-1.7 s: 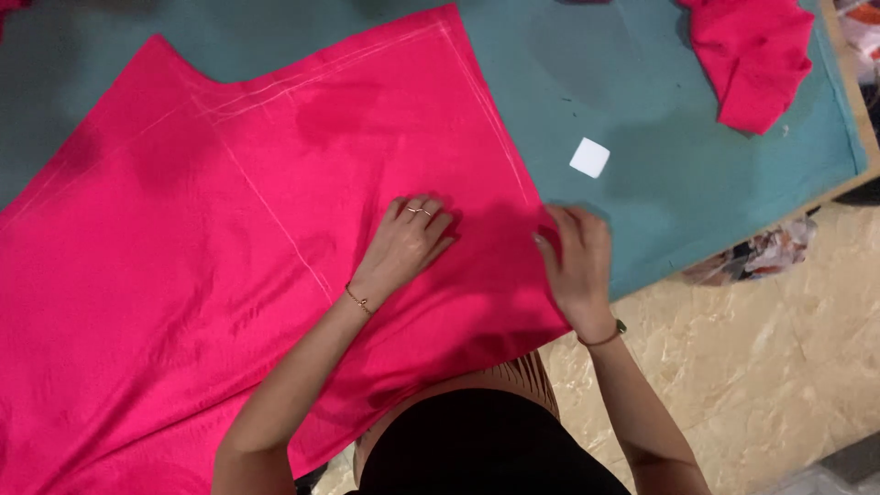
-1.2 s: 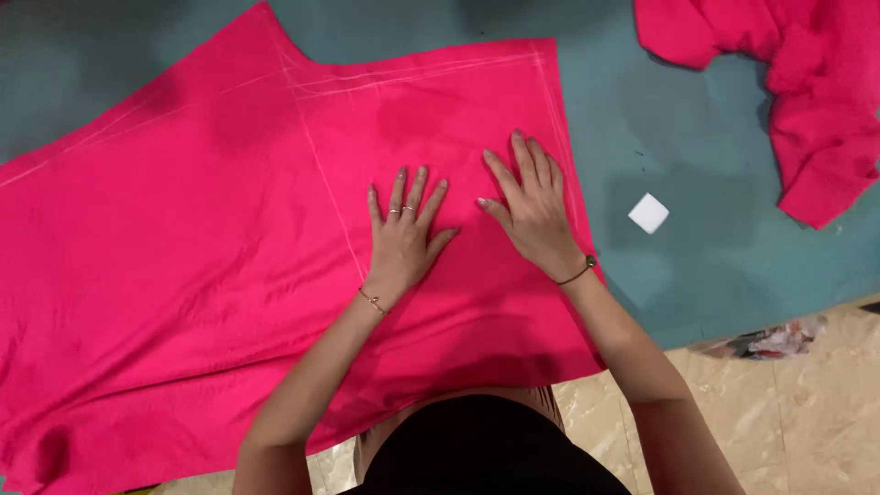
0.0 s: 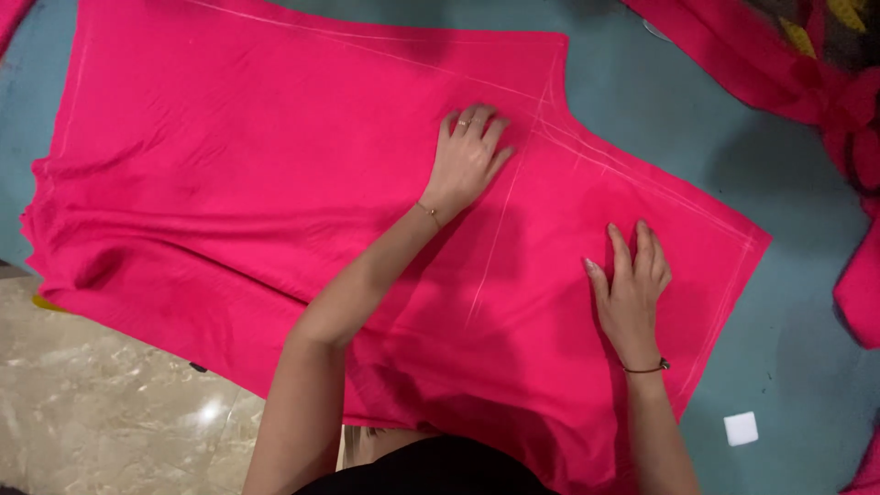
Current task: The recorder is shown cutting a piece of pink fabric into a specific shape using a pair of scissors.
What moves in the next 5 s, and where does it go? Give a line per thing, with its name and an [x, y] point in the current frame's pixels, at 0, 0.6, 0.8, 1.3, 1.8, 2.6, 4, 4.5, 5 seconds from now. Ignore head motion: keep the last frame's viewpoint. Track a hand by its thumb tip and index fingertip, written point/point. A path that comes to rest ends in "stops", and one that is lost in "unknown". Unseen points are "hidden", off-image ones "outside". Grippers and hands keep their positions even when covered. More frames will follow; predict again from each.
large pink fabric panel with chalk lines: [392, 227] [421, 244] [426, 241] [444, 232] [429, 237] stops
narrow pink fabric strip: hidden hidden hidden hidden hidden hidden hidden [816, 157] [748, 280]
left hand: [508, 148]/[502, 122] [551, 158]/[549, 136] [578, 217]/[592, 189] [585, 213]/[592, 189] [593, 236]/[620, 181] [602, 233]/[626, 174] [598, 233]/[613, 175] [585, 231]/[603, 180] [698, 295]/[705, 279]
right hand: [584, 263]/[611, 227] [595, 248]/[625, 217] [586, 234]/[611, 209] [626, 226]/[650, 212] [645, 222]/[688, 198] [680, 213]/[727, 185] unknown

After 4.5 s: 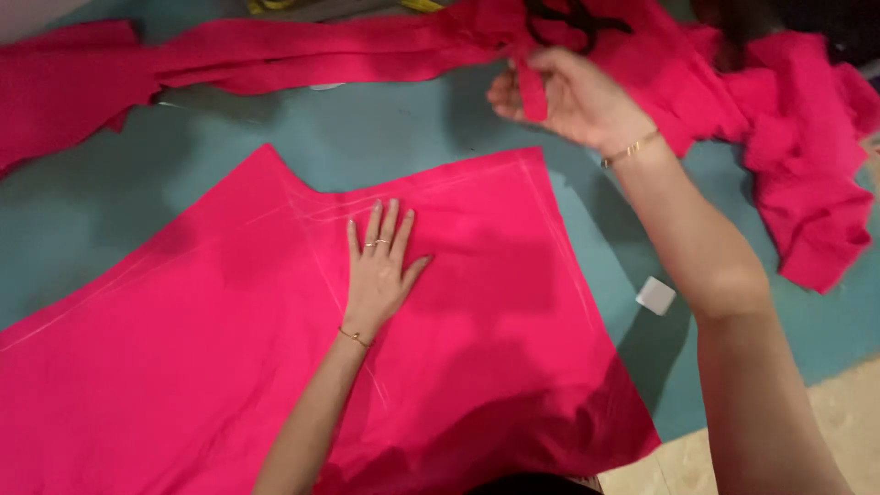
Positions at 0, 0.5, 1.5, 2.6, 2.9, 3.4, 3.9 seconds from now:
narrow pink fabric strip: [531, 91] [560, 213] [583, 257] [541, 230] [546, 238] [561, 254] [561, 254]
left hand: [429, 258]/[408, 211] [537, 250]/[534, 232] [501, 223]/[498, 200] [494, 156]/[496, 134] [507, 202]/[511, 187] [508, 317]/[503, 300] [527, 344]/[535, 320]
right hand: [536, 62]/[516, 75] [605, 216]/[566, 195] [661, 293]/[652, 263] [589, 316]/[598, 307] [583, 332]/[594, 318] [505, 407]/[509, 382] [552, 380]/[559, 362]

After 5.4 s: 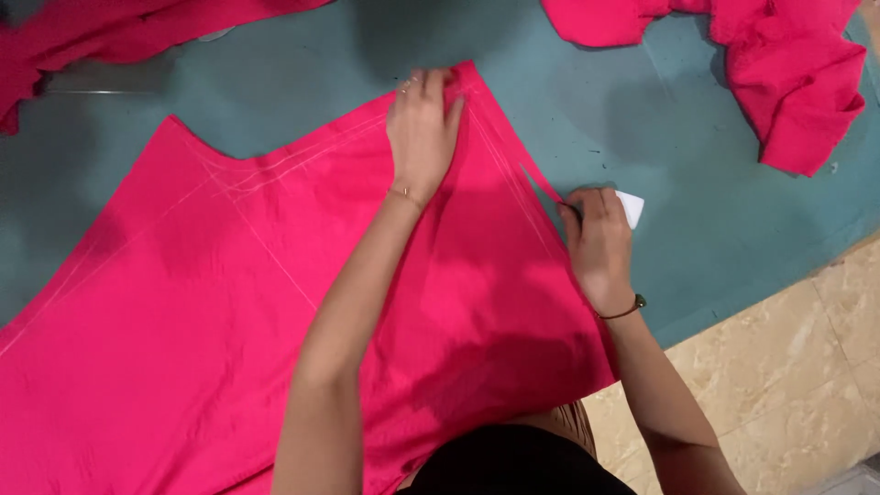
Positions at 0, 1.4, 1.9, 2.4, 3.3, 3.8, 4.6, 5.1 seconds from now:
narrow pink fabric strip: [516, 142] [505, 146] [487, 145] [493, 148] [493, 142] [491, 142] [484, 144] hidden
left hand: [461, 101]/[448, 81] [415, 117]/[396, 94] [437, 81]/[423, 70] [438, 71]/[434, 72] [443, 59]/[436, 39] [442, 61]/[433, 38] [431, 78]/[433, 62] [446, 151]/[434, 135]
right hand: [563, 207]/[572, 199] [437, 308]/[436, 283] [533, 205]/[540, 195] [536, 204]/[539, 199] [537, 218]/[544, 196] [537, 217]/[543, 199] [528, 213]/[537, 194] [438, 258]/[439, 235]

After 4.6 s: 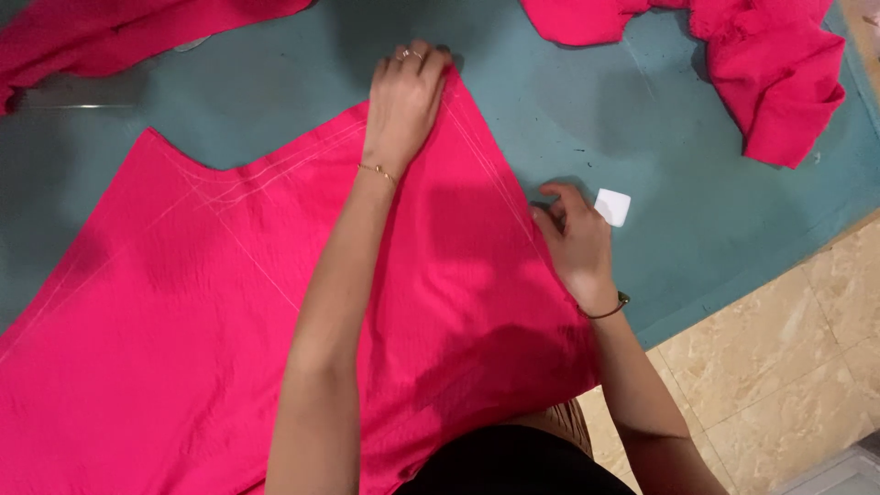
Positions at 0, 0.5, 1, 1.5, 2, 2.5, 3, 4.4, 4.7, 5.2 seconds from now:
left hand: [440, 78]/[442, 62] [454, 149]/[443, 134] [481, 150]/[482, 111] [474, 144]/[459, 120] [476, 146]/[467, 119] [490, 154]/[462, 108] [481, 218]/[485, 197] [465, 166]/[466, 161] [462, 171]/[469, 157] [455, 167]/[468, 149]
right hand: [536, 210]/[545, 191] [448, 255]/[449, 232] [496, 243]/[500, 222] [547, 236]/[540, 213] [531, 251]/[518, 231] [540, 240]/[531, 220] [509, 293]/[504, 271] [530, 242]/[528, 232] stops

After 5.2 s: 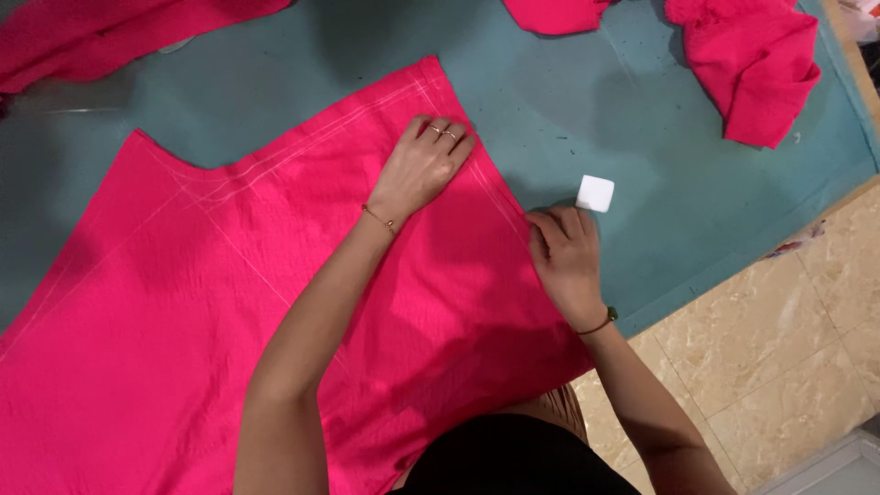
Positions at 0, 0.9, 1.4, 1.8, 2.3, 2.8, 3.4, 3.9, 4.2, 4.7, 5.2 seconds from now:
left hand: [453, 153]/[466, 134] [433, 120]/[420, 90] [430, 164]/[392, 120] [416, 192]/[380, 155] [420, 200]/[356, 157] [344, 196]/[273, 177] [270, 183]/[198, 170] [200, 285]/[128, 297] [140, 400]/[77, 422] [105, 462]/[54, 475] [64, 462]/[2, 482]
right hand: [534, 230]/[530, 216] [471, 151]/[464, 128] [413, 144]/[414, 78] [408, 164]/[402, 97] [409, 174]/[395, 112] [396, 193]/[375, 136] [389, 206]/[371, 146] [385, 162]/[360, 117] [392, 175]/[371, 126] [293, 310]/[258, 285] [284, 342]/[247, 321]

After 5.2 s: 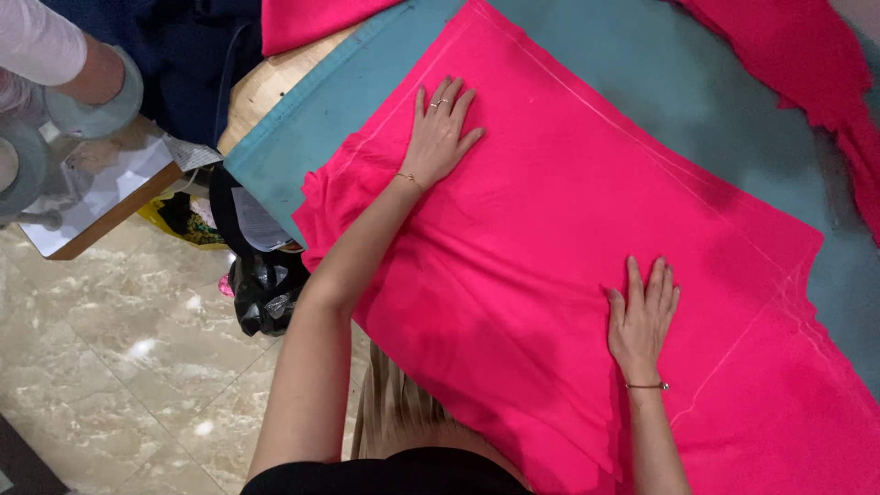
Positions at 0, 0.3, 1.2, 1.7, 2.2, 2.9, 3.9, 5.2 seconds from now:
large pink fabric panel with chalk lines: [584, 296] [592, 299] [589, 306] [592, 297] [592, 297] [618, 297] [700, 378] [710, 370]
left hand: [483, 131]/[472, 93] [511, 110]/[492, 94] [536, 131]/[532, 100] [533, 135]/[514, 82] [549, 147]/[545, 93] [708, 383]/[749, 347] [775, 478]/[811, 443] [844, 319]/[849, 298]
right hand: [611, 290]/[632, 259] [616, 294]/[635, 263] [613, 305]/[631, 277] [615, 299]/[636, 270] [619, 311]/[649, 283] [720, 458]/[762, 444] outside [840, 417]/[868, 378]

